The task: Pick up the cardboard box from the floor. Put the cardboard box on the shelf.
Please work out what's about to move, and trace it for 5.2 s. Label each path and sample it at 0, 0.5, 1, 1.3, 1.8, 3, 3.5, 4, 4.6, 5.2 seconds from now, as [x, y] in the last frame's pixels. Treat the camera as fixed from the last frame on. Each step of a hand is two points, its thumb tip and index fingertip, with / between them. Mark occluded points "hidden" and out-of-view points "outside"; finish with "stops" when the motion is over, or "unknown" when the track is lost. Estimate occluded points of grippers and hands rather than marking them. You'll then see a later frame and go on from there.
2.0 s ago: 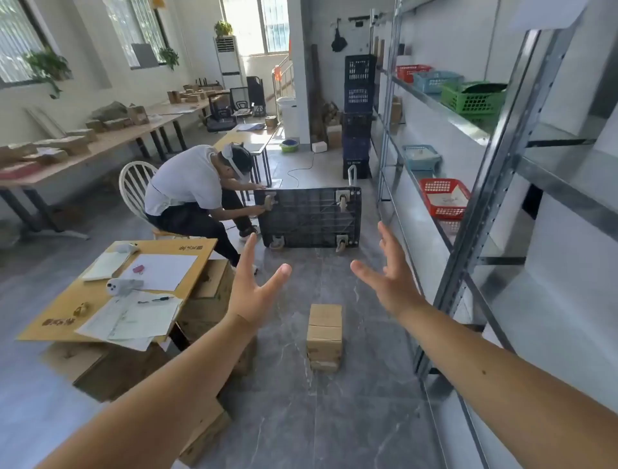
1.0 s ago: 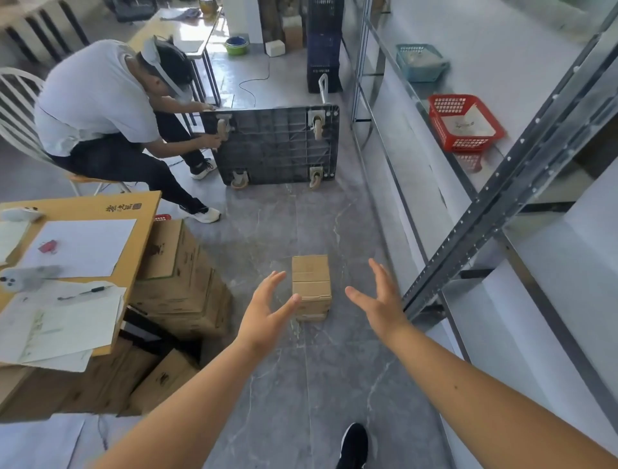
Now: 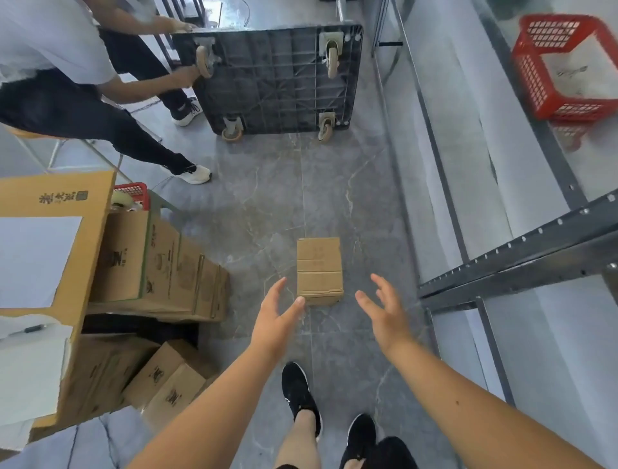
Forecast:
large cardboard box with labels: [320, 269] [320, 269] [320, 269] [320, 269] [319, 269] [314, 245] [315, 194] [313, 64] outside hidden
left hand: [301, 294]/[284, 275] [294, 301]/[275, 293] [313, 288]/[300, 288] [312, 281]/[296, 281] [302, 266]/[292, 268] [299, 244]/[292, 251] [287, 187]/[286, 199] [250, 30]/[253, 70] unknown
right hand: [354, 292]/[367, 273] [348, 283]/[353, 280] [342, 271]/[350, 269] [336, 264]/[343, 265] [330, 263]/[344, 262] [329, 242]/[331, 236] [338, 189]/[340, 184] [347, 70]/[361, 45] unknown

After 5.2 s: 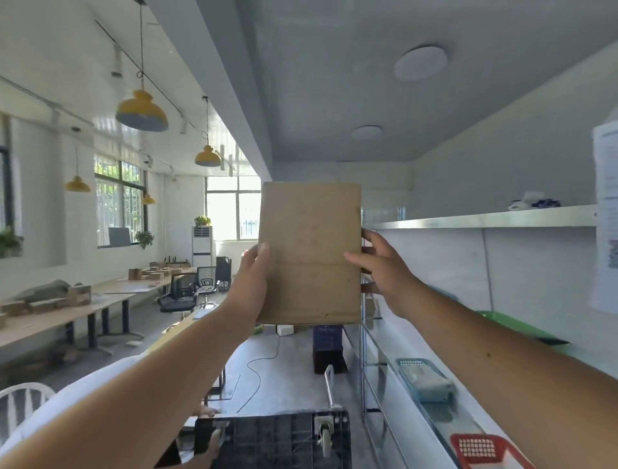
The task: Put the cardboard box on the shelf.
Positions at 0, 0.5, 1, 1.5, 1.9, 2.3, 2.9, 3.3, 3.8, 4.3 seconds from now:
large cardboard box with labels: [310, 252] [315, 211] [316, 230] [319, 246] [326, 242] [334, 245] [332, 257] [343, 273] [341, 275] [334, 274]
left hand: [262, 240]/[266, 241] [262, 203]/[265, 204] [257, 211]/[267, 220] [252, 209]/[284, 232] [240, 206]/[279, 233] [252, 218]/[285, 252] [262, 235]/[285, 252] [263, 234]/[286, 254] [280, 247]/[296, 258] [276, 251]/[283, 268]
right hand: [343, 255]/[348, 232] [353, 209]/[358, 188] [354, 213]/[354, 207] [391, 200]/[358, 220] [402, 204]/[362, 231] [404, 217]/[363, 236] [390, 224]/[363, 239] [393, 245]/[374, 253] [394, 243]/[366, 264] [367, 283]/[366, 269]

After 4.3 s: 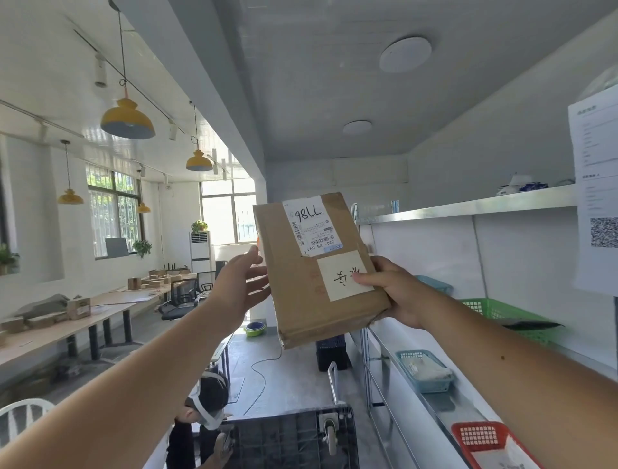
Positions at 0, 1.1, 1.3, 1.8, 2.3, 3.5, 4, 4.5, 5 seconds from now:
large cardboard box with labels: [319, 269] [298, 269] [298, 266] [307, 266] [312, 269] [329, 252] [323, 244] [306, 252] [297, 250]
left hand: [256, 250]/[265, 266] [210, 261]/[248, 260] [221, 271]/[249, 261] [239, 289]/[260, 272] [252, 316]/[260, 291] [299, 319]/[256, 254] [269, 305]/[263, 265] [246, 263]/[255, 279] [227, 256]/[272, 255]
right hand: [351, 276]/[350, 263] [349, 252]/[368, 236] [350, 245]/[349, 248] [334, 262]/[339, 276] [338, 264]/[351, 263] [380, 233]/[362, 238] [385, 228]/[343, 236] [360, 227]/[327, 241] [351, 230]/[317, 240]

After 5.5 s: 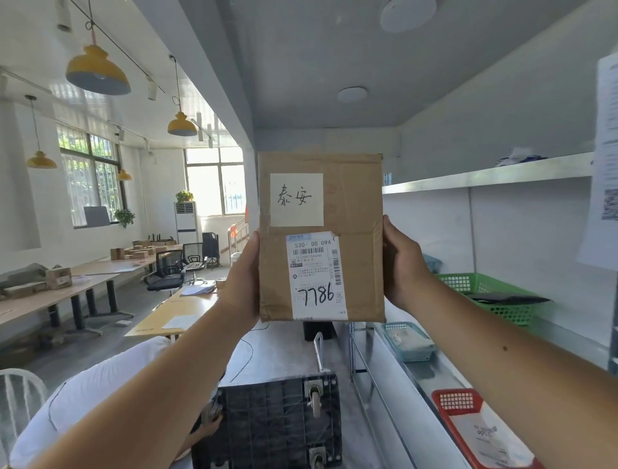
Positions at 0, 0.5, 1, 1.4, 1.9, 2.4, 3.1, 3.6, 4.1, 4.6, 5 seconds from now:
large cardboard box with labels: [322, 237] [362, 267] [407, 292] [601, 353] hidden hidden hidden hidden hidden hidden hidden
left hand: [255, 231]/[294, 232] [304, 251]/[329, 257] [356, 259]/[391, 273] [473, 283]/[529, 303] unknown
right hand: [382, 215]/[355, 226] [435, 243]/[401, 255] [534, 271]/[488, 282] outside unknown

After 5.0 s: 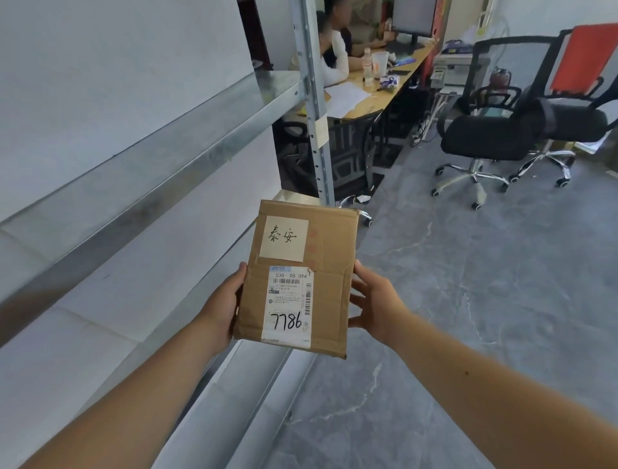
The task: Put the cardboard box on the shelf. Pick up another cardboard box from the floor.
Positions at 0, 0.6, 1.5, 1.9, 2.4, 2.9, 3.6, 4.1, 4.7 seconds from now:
large cardboard box with labels: [297, 278] [278, 265] [246, 248] [238, 246] [233, 247] [237, 246] [230, 274] hidden hidden
left hand: [243, 262]/[273, 273] [239, 246]/[254, 261] [223, 244]/[220, 236] [249, 253]/[243, 239] [248, 252]/[241, 236] [215, 252]/[181, 244] outside unknown
right hand: [350, 262]/[332, 271] [319, 254]/[305, 268] [271, 254]/[278, 260] [266, 253]/[268, 259] [272, 248]/[285, 250] [265, 251]/[274, 236] [65, 441]/[33, 423] unknown

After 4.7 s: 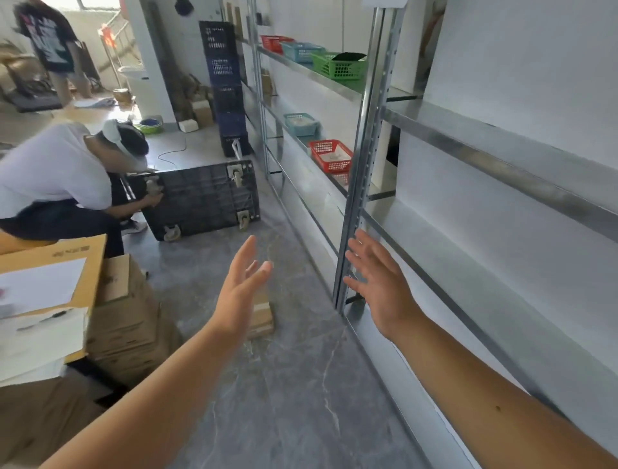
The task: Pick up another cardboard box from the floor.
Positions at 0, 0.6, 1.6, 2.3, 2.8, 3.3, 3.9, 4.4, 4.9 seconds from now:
left hand: [272, 262]/[257, 232] [309, 230]/[285, 214] [236, 221]/[227, 220] [245, 230]/[235, 234] [245, 255]/[238, 257] [244, 277]/[239, 279] [244, 299]/[241, 301] [247, 306]/[242, 310] [246, 306]/[241, 311]
right hand: [359, 245]/[353, 229] [356, 210]/[345, 202] [274, 202]/[277, 203] [275, 219]/[278, 222] [262, 238]/[266, 240] [259, 270]/[266, 273] [262, 289]/[267, 293] [262, 300]/[266, 301] [257, 301]/[265, 301]

